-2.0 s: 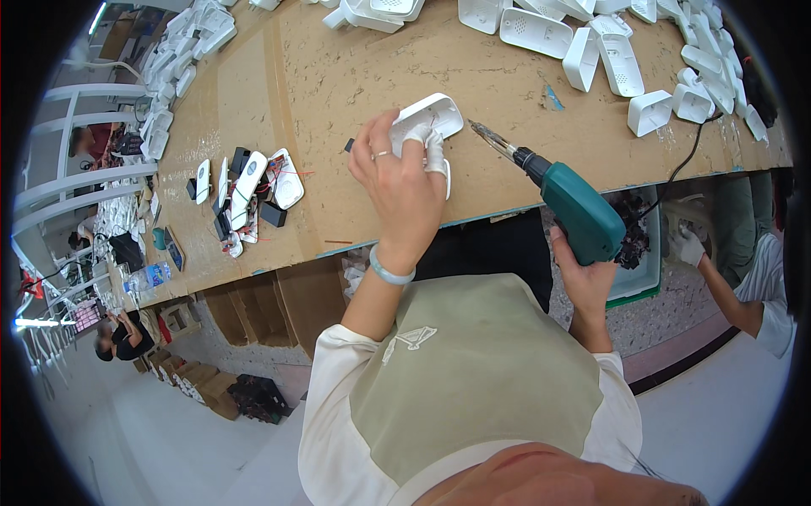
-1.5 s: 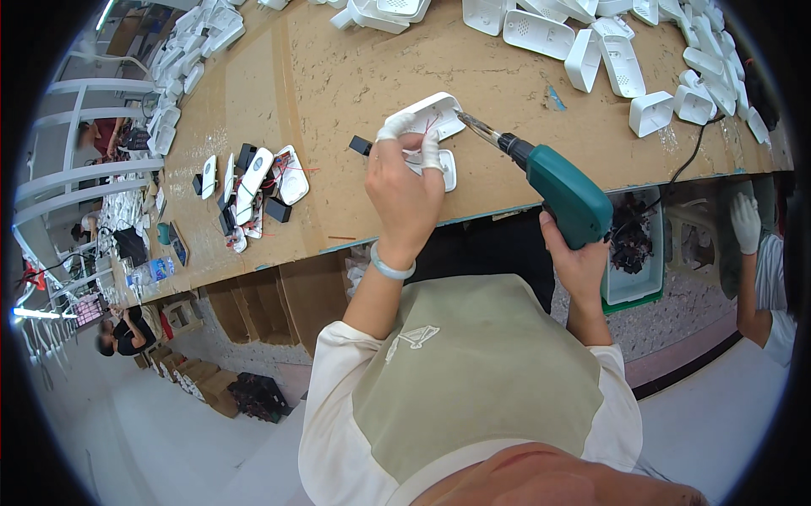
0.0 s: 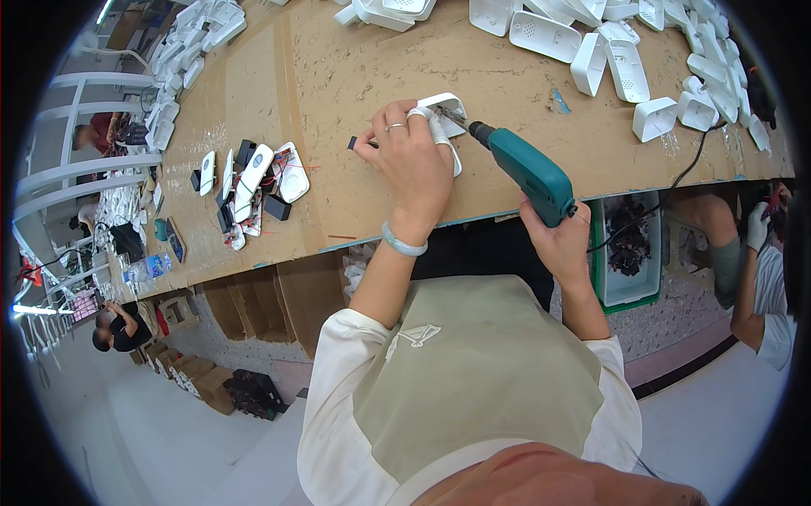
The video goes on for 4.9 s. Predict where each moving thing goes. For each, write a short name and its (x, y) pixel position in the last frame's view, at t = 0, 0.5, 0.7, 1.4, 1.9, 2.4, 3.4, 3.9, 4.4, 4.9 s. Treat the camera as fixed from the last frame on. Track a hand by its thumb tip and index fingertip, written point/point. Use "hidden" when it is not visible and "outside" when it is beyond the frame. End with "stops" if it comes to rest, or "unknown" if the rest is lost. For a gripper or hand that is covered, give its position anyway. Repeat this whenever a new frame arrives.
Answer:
teal soldering gun: (531, 173) (530, 174) (531, 174) (536, 177) (563, 194) (531, 175) (544, 186) (534, 176) (531, 175) (550, 180)
right hand: (525, 200)/(532, 183) (524, 201)/(532, 182) (525, 202)/(533, 183) (526, 203)/(534, 186) (544, 215)/(550, 208) (523, 200)/(533, 182) (530, 209)/(538, 195) (523, 202)/(533, 185) (523, 201)/(533, 185) (533, 204)/(537, 194)

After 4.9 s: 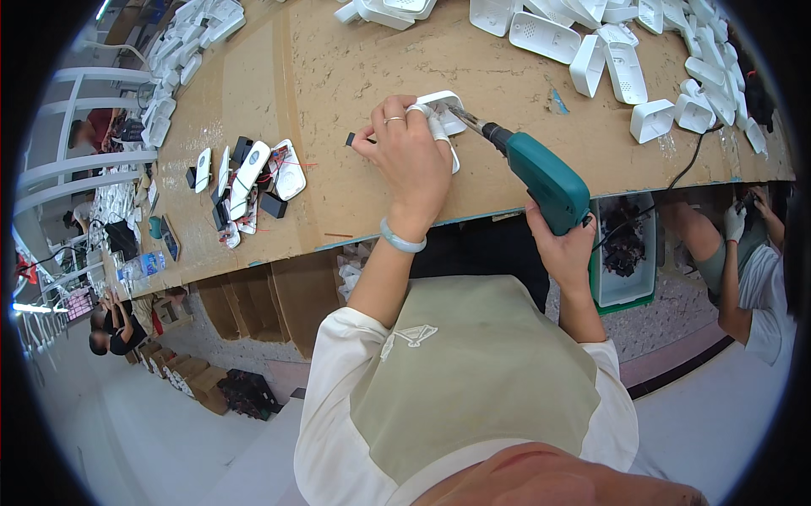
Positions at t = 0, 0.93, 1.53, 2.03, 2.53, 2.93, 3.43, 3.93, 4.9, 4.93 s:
teal soldering gun: (547, 180) (591, 205) (653, 208) (740, 290) (727, 308) (718, 257) (698, 238) (684, 219) (656, 206) (654, 205)
white plastic casing: (430, 123) (417, 147) hidden hidden hidden hidden hidden hidden hidden hidden
white lid with wired battery: (454, 159) (428, 189) hidden hidden hidden hidden hidden hidden hidden hidden
white plastic casing: hidden hidden hidden hidden hidden hidden (403, 113) (417, 121) (430, 146) (430, 146)
white lid with wired battery: (288, 170) (288, 170) (288, 170) (288, 170) (288, 170) (288, 170) (288, 170) (288, 170) (336, 188) (339, 190)
white plastic casing: hidden hidden hidden hidden hidden (392, 28) (402, 52) stops
white plastic casing: hidden hidden hidden hidden hidden outside (455, 51) stops
white plastic casing: hidden hidden hidden hidden hidden (484, 36) (493, 85) (483, 89) stops
right hand: (531, 203)/(535, 193) (559, 225)/(569, 216) (620, 218)/(624, 208) (712, 257)/(725, 251) (705, 278)/(717, 269) (680, 236)/(693, 221) (649, 226)/(660, 205) (631, 213)/(642, 187) (599, 214)/(613, 185) (598, 215)/(612, 185)

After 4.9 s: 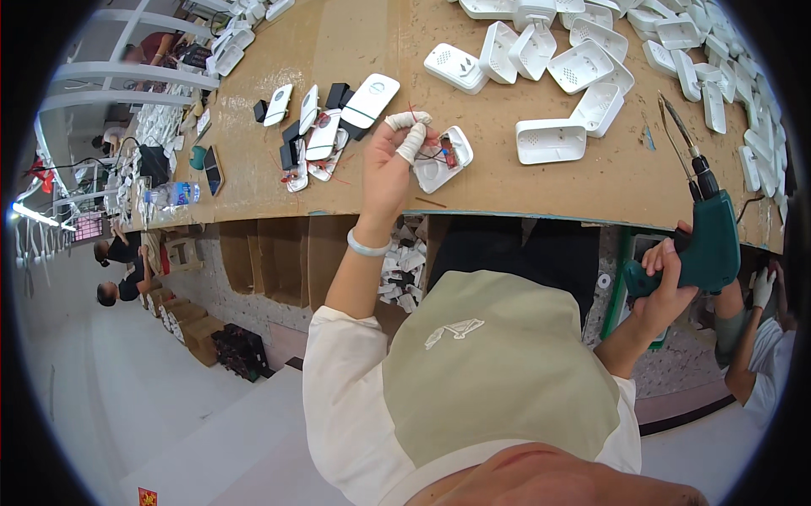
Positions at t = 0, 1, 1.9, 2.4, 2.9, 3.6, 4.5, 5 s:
teal soldering gun: (711, 242) (661, 246) (615, 230) (612, 229) (611, 229) (631, 242) (631, 244) (619, 226)
white lid with wired battery: (444, 158) (474, 181) (508, 192) stops
left hand: (418, 128)/(423, 118) (492, 186)/(494, 172) (536, 159)/(535, 151) (537, 159)/(536, 151) (534, 162)/(535, 155) (537, 159)/(534, 150) (539, 163)/(530, 162) (536, 151)/(539, 150)
right hand: (668, 240)/(681, 218) (623, 253)/(643, 232) (599, 247)/(607, 235) (599, 246)/(608, 231) (602, 246)/(611, 230) (610, 252)/(616, 247) (612, 254)/(616, 251) (604, 241)/(613, 230)

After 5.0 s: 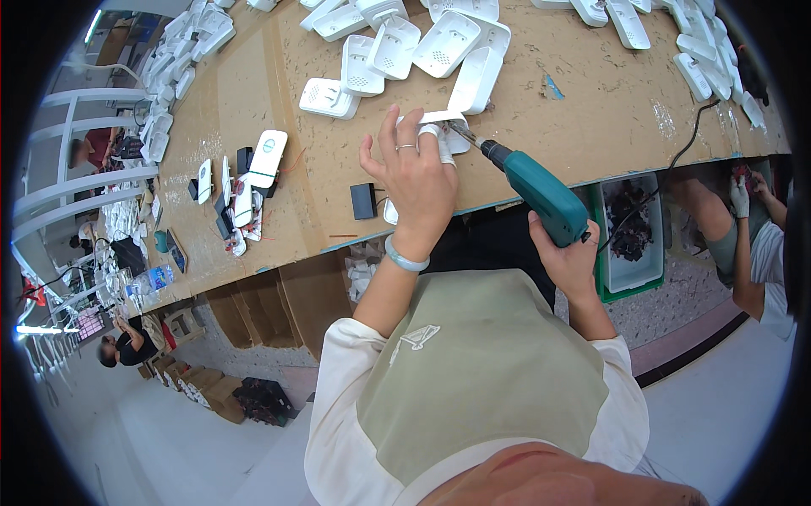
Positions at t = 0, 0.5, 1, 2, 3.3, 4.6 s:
teal soldering gun: (545, 196) (540, 195) (539, 196) (590, 215) (538, 191) (590, 211)
white plastic casing: (440, 129) (440, 129) (440, 129) (441, 130) (437, 126) (424, 136)
left hand: (431, 149)/(432, 146) (430, 152)/(433, 146) (432, 150)/(433, 142) (434, 149)/(433, 137) (434, 146)/(429, 131) (420, 145)/(412, 135)
right hand: (533, 217)/(539, 203) (531, 218)/(537, 200) (532, 217)/(539, 199) (559, 233)/(565, 225) (530, 214)/(535, 199) (557, 227)/(568, 216)

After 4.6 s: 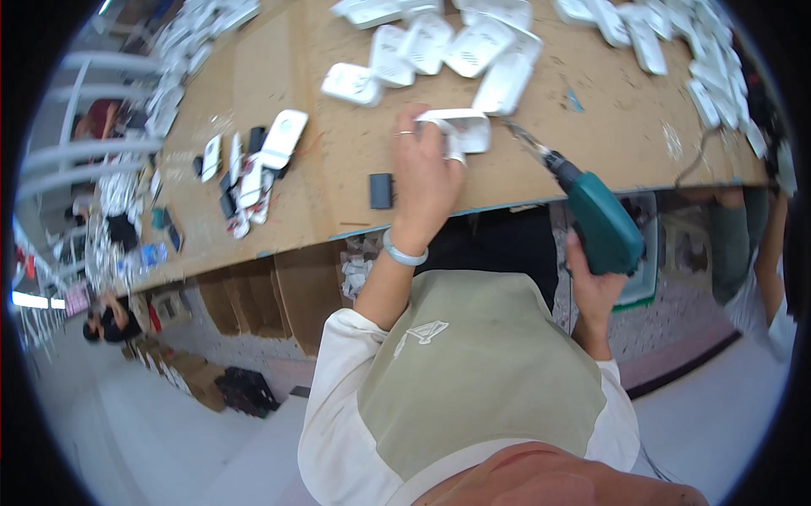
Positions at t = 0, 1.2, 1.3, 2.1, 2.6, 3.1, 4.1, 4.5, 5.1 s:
teal soldering gun: (603, 223) (615, 196) (615, 204) (612, 186) (612, 185) (620, 191) (566, 204) (539, 192) (523, 189)
white plastic casing: (352, 83) (352, 83) (363, 84) (405, 109) (405, 109) (422, 128) stops
white lid with wired battery: (284, 138) (284, 138) (284, 138) (285, 118) (297, 131) (294, 148) (396, 194) (430, 169) hidden
left hand: (447, 140)/(441, 129) (362, 113)/(346, 75) (361, 91)/(348, 57) (294, 135)/(269, 122) (315, 137)/(292, 119) (438, 171)/(433, 164) (387, 182)/(389, 164) (418, 148)/(411, 144) (423, 149)/(414, 148)
right hand: (571, 235)/(581, 225) (570, 213)/(584, 198) (574, 219)/(593, 193) (573, 201)/(587, 189) (571, 200)/(585, 188) (582, 210)/(598, 184) (541, 226)/(546, 221) (528, 215)/(531, 199) (516, 213)/(522, 194)

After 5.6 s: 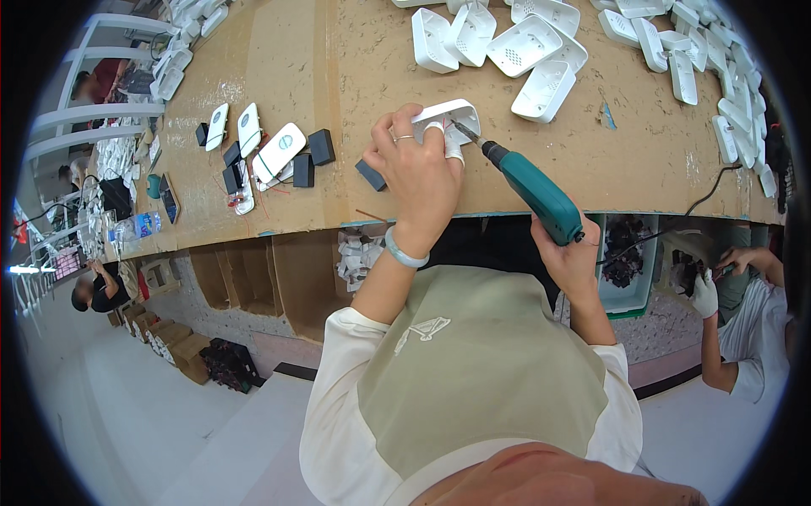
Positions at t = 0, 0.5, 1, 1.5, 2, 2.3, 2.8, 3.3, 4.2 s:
teal soldering gun: (541, 196) (558, 204) (578, 217) (577, 217) (554, 200) (541, 192) (538, 191) (537, 190) (596, 221)
white lid with wired battery: hidden hidden (443, 161) (448, 180) (454, 184) (454, 184) hidden hidden (445, 191)
left hand: (443, 144)/(436, 143) (442, 143)/(436, 140) (450, 148)/(435, 131) (424, 171)/(438, 128) (434, 142)/(432, 129) (436, 141)/(433, 129) (436, 141)/(435, 128) (437, 141)/(437, 129) (424, 152)/(418, 134)
right hand: (536, 218)/(543, 201) (543, 227)/(551, 208) (555, 236)/(561, 224) (553, 236)/(559, 226) (541, 222)/(549, 207) (535, 214)/(543, 193) (536, 216)/(542, 195) (535, 216)/(541, 195) (563, 239)/(572, 232)

